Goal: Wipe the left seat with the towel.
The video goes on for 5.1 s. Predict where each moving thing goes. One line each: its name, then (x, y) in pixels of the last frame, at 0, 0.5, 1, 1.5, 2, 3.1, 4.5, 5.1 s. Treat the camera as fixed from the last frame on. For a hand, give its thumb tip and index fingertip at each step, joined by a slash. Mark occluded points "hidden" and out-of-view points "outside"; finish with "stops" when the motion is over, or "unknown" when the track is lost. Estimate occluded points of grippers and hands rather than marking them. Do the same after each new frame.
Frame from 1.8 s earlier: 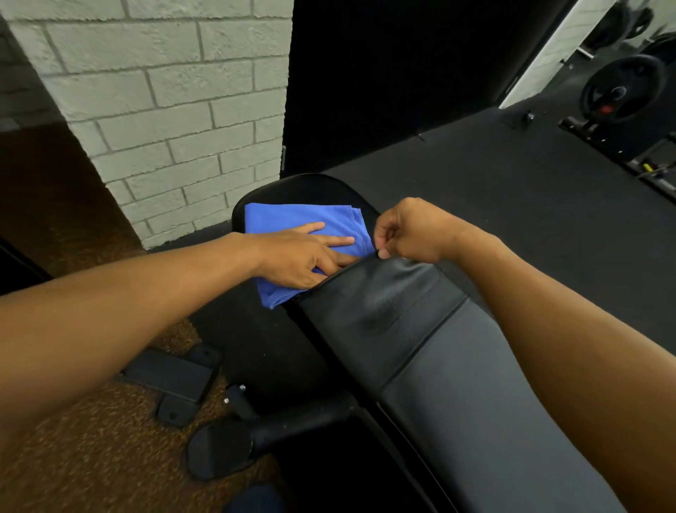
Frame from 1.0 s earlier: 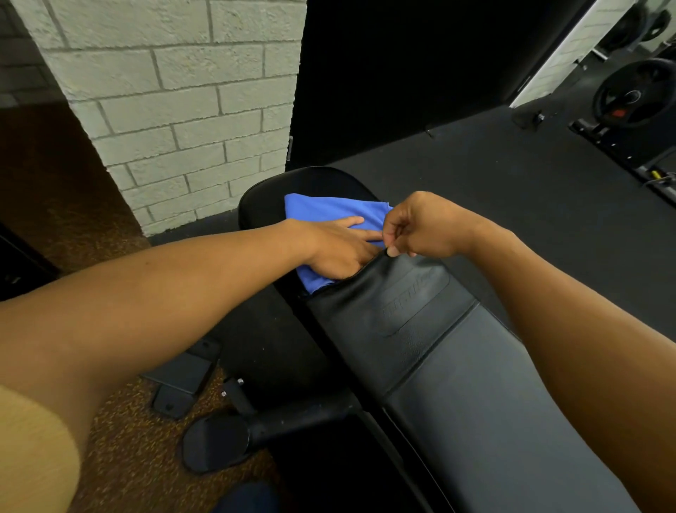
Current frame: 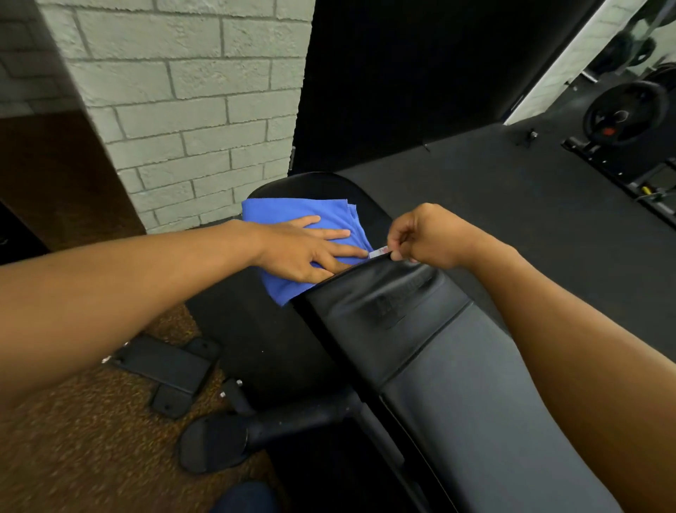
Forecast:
blue microfiber towel: (304, 241) (316, 222) (309, 202) (316, 203) (329, 197) (334, 188) (392, 237) (312, 188)
left hand: (330, 274)/(359, 281) (358, 242)/(373, 228) (349, 200)/(357, 189) (309, 163)/(314, 158) (277, 131)/(290, 144) (221, 149)/(246, 159) (233, 157)/(263, 169) (196, 188)/(229, 195)
right hand: (399, 253)/(395, 256) (390, 253)/(391, 254) (381, 219)/(383, 221) (341, 161)/(341, 159) (313, 164)/(321, 184) (307, 164)/(297, 178) (371, 192)/(371, 214) (259, 174)/(269, 189)

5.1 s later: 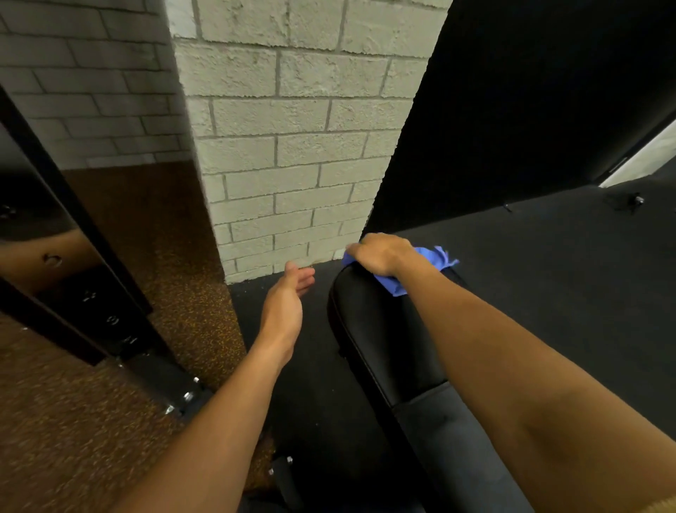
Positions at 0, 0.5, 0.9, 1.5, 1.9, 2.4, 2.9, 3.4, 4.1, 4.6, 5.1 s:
blue microfiber towel: (401, 269) (355, 296) (363, 296) (364, 298) (357, 344) (358, 323) (353, 291) (366, 346) (348, 283) (400, 267) (436, 285)
left hand: (288, 264)/(315, 270) (305, 273)/(302, 249) (323, 284)/(334, 261) (354, 268)/(353, 274) (370, 342)/(333, 331) (369, 321)/(327, 313) (349, 288)/(362, 288) (385, 346)/(334, 329) (365, 257)/(364, 282) (417, 248)/(403, 264) (468, 265)/(446, 281)
right hand: (348, 250)/(355, 264) (323, 253)/(303, 265) (373, 228)/(359, 237) (353, 233)/(351, 252) (341, 283)/(343, 286) (379, 261)/(376, 266) (384, 250)/(375, 259) (367, 267)/(360, 271) (400, 227)/(388, 234) (434, 219)/(422, 222) (471, 227)/(453, 234)

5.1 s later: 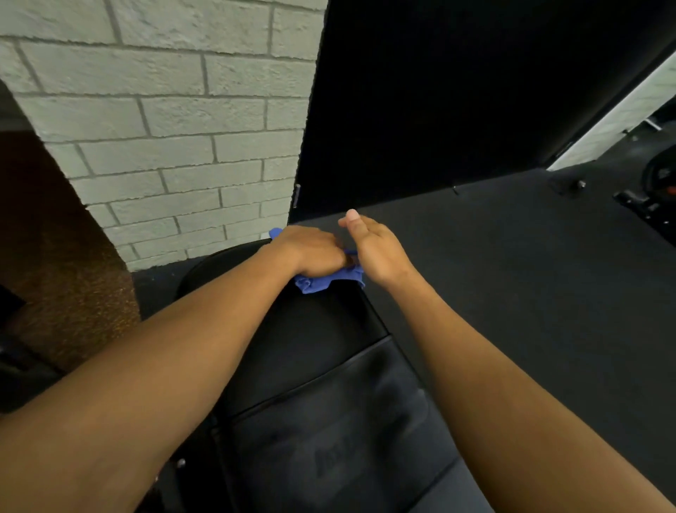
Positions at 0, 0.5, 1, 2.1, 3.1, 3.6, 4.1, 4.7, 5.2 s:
blue microfiber towel: (322, 275) (310, 295) (231, 323) outside outside hidden hidden hidden hidden
left hand: (355, 253)/(336, 270) (340, 302)/(349, 294) (235, 351)/(262, 326) outside outside unknown
right hand: (351, 211)/(342, 218) (342, 229)/(330, 245) (308, 249)/(302, 277) outside outside unknown

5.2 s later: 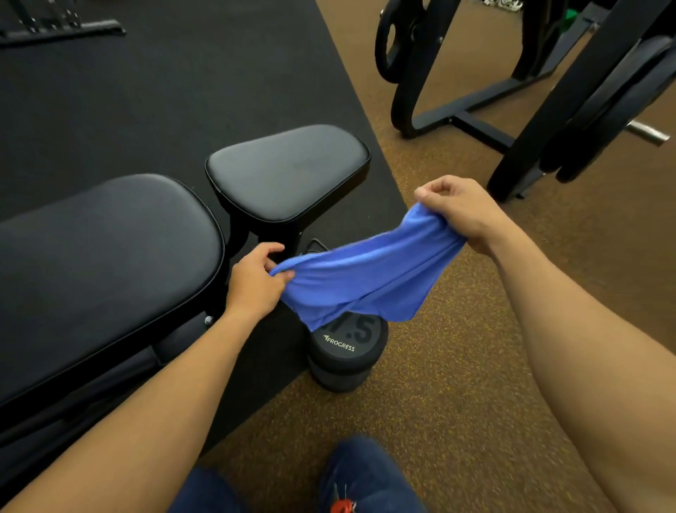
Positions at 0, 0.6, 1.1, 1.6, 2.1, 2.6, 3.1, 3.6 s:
blue microfiber towel: (370, 273) (355, 285) (353, 343) (346, 352) (341, 315) (342, 317) (347, 335) (336, 342)
left hand: (289, 273)/(286, 256) (263, 259)/(274, 270) (276, 304)/(285, 316) (259, 299)/(268, 293) (257, 267)/(263, 270) (273, 267)/(274, 279) (285, 290)/(281, 284) (324, 305)/(322, 290)
right hand: (414, 192)/(416, 197) (424, 254)/(434, 251) (427, 336)/(432, 329) (419, 312)/(421, 310) (414, 275)/(420, 271) (408, 271)/(409, 266) (398, 280)/(403, 271) (340, 299)/(336, 289)

